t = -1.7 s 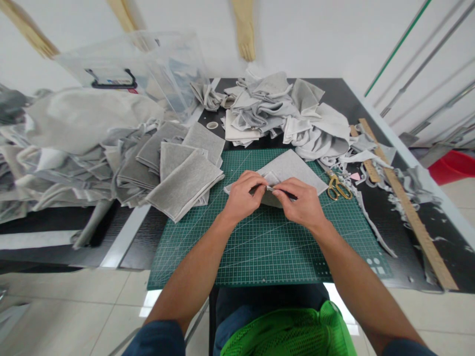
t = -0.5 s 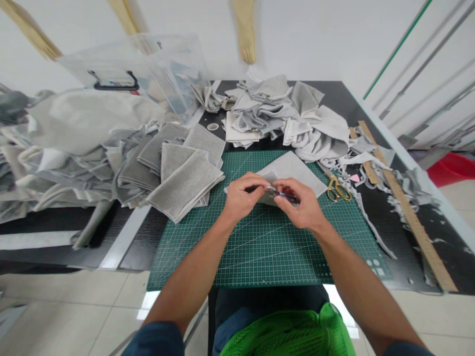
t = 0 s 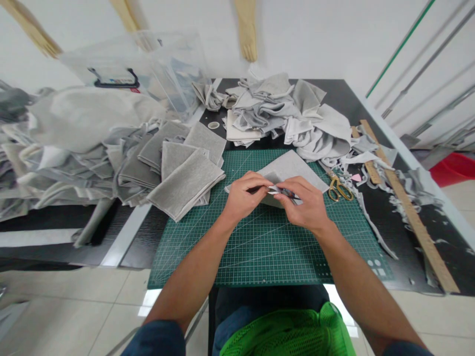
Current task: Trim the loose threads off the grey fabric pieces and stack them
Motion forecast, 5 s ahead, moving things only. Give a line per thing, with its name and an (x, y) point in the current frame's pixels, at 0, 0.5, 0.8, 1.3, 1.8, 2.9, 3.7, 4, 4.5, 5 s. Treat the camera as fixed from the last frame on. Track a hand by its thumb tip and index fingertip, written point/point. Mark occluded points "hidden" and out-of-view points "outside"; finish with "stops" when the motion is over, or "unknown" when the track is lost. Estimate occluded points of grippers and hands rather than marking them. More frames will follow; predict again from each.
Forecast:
grey folded fabric piece: (282, 175) (283, 175) (283, 175) (284, 175) (283, 175) (282, 176) (281, 178) (273, 196) (272, 197) (275, 202)
small dark thread snips: (286, 193) (284, 191) (284, 191) (284, 192) (286, 192) (284, 188) (289, 187) (296, 183) (291, 194) (291, 192)
left hand: (269, 187)/(274, 186) (268, 187)/(274, 187) (267, 187)/(273, 187) (266, 187)/(273, 186) (266, 187)/(273, 186) (271, 186)/(271, 187) (273, 191)/(273, 192) (258, 178)/(263, 180) (255, 183)/(257, 187) (252, 186)/(255, 187)
right hand: (278, 196)/(275, 188) (277, 195)/(274, 188) (277, 194)/(273, 188) (276, 195)/(272, 189) (278, 194)/(274, 190) (281, 191)/(278, 185) (283, 186)/(280, 185) (285, 184)/(287, 179) (286, 195)/(284, 197) (289, 196)/(287, 192)

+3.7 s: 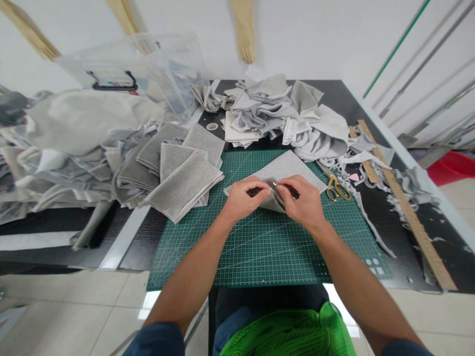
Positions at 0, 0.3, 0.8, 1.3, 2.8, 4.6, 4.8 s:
grey folded fabric piece: (278, 179) (271, 197) (271, 198) (273, 203) (280, 201) (154, 157) (153, 154)
small dark thread snips: (286, 188) (294, 183) (289, 194) (289, 193) (312, 172) hidden (183, 160)
left hand: (271, 191)/(271, 192) (256, 178)/(261, 180) (253, 184)/(255, 187) (251, 187)/(253, 188) (238, 175)/(250, 167) (185, 177)/(181, 165) (180, 173)/(175, 161)
right hand: (281, 187)/(278, 186) (283, 185)/(286, 180) (284, 195)/(282, 197) (287, 196)/(285, 193) (299, 181)/(298, 177) unknown

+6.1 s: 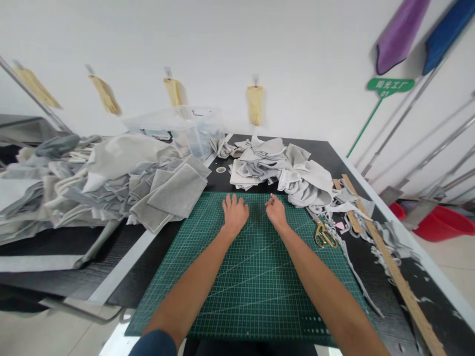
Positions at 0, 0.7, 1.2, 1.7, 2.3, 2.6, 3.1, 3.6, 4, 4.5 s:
pale grey seamed fabric piece: (289, 180) (291, 180) (278, 199) (266, 237) (267, 253) (264, 248) (269, 251) (268, 248) (266, 249) (261, 259)
small dark thread snips: (270, 201) (293, 197) (290, 204) (277, 237) (277, 227) (287, 223) (288, 222) (292, 226) (286, 232) (284, 228)
left hand: (247, 205)/(244, 200) (279, 195)/(285, 188) (255, 224)/(262, 227) (255, 222)/(255, 226) (259, 231)/(255, 229) (248, 227)/(244, 220) (255, 232)/(252, 232) (236, 227)/(237, 227) (249, 224)/(251, 221) (236, 221)/(235, 222)
right hand: (269, 202)/(270, 194) (291, 199)/(293, 191) (284, 208)/(286, 199) (272, 244)/(277, 250) (273, 230)/(275, 222) (285, 227)/(283, 220) (287, 228)/(285, 219) (290, 229)/(289, 223) (284, 236)/(284, 233) (284, 240)/(287, 240)

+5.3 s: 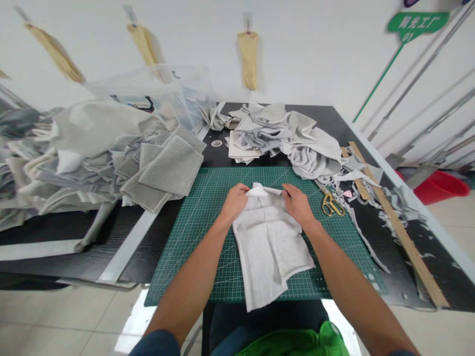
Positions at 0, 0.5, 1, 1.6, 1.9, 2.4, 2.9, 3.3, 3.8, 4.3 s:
pale grey seamed fabric piece: (270, 242) (270, 236) (277, 239) (278, 238) (279, 245) (278, 249) stops
small dark thread snips: (287, 193) (301, 190) (300, 190) (299, 189) (298, 189) (287, 200) (289, 200) (295, 194) (289, 196) (283, 195)
left hand: (245, 199)/(250, 193) (240, 183)/(239, 186) (239, 185)/(240, 181) (239, 179)/(238, 185) (254, 186)/(252, 196) (265, 192)/(266, 196) (272, 196)/(271, 202) (270, 194)/(270, 201) (276, 205)/(274, 201) (268, 199)/(269, 198)
right hand: (284, 194)/(280, 186) (294, 187)/(293, 192) unknown

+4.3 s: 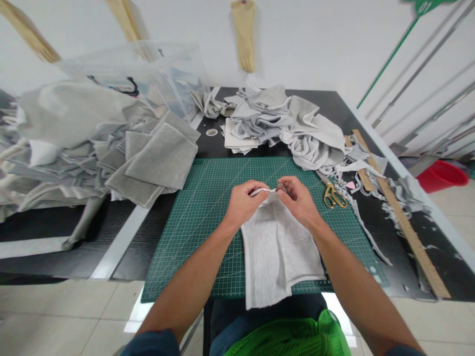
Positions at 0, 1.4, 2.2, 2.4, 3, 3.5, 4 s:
right hand: (277, 191)/(278, 186) (275, 196)/(267, 188) (279, 192)/(273, 186) (277, 195)/(271, 187) (275, 198)/(269, 190) stops

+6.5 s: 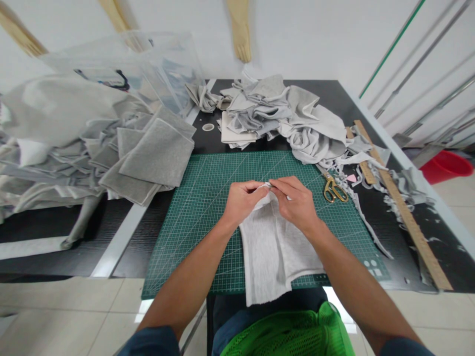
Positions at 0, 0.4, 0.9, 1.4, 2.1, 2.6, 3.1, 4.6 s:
small dark thread snips: (280, 191) (293, 183) (277, 190) (285, 187) (294, 185) (288, 190) (293, 191) (294, 182)
left hand: (268, 189)/(270, 188) (262, 181)/(262, 183) (250, 177)/(250, 184) (248, 185)/(245, 190) (263, 188)/(260, 181) (271, 193)/(265, 193) (258, 187)/(260, 187) (252, 183)/(251, 174)
right hand: (275, 189)/(267, 183) (279, 186)/(280, 172) (270, 195)/(265, 184) (272, 190)/(272, 169) (280, 183)/(279, 187) (271, 190)/(269, 191) (278, 187)/(277, 194) (279, 184)/(277, 180)

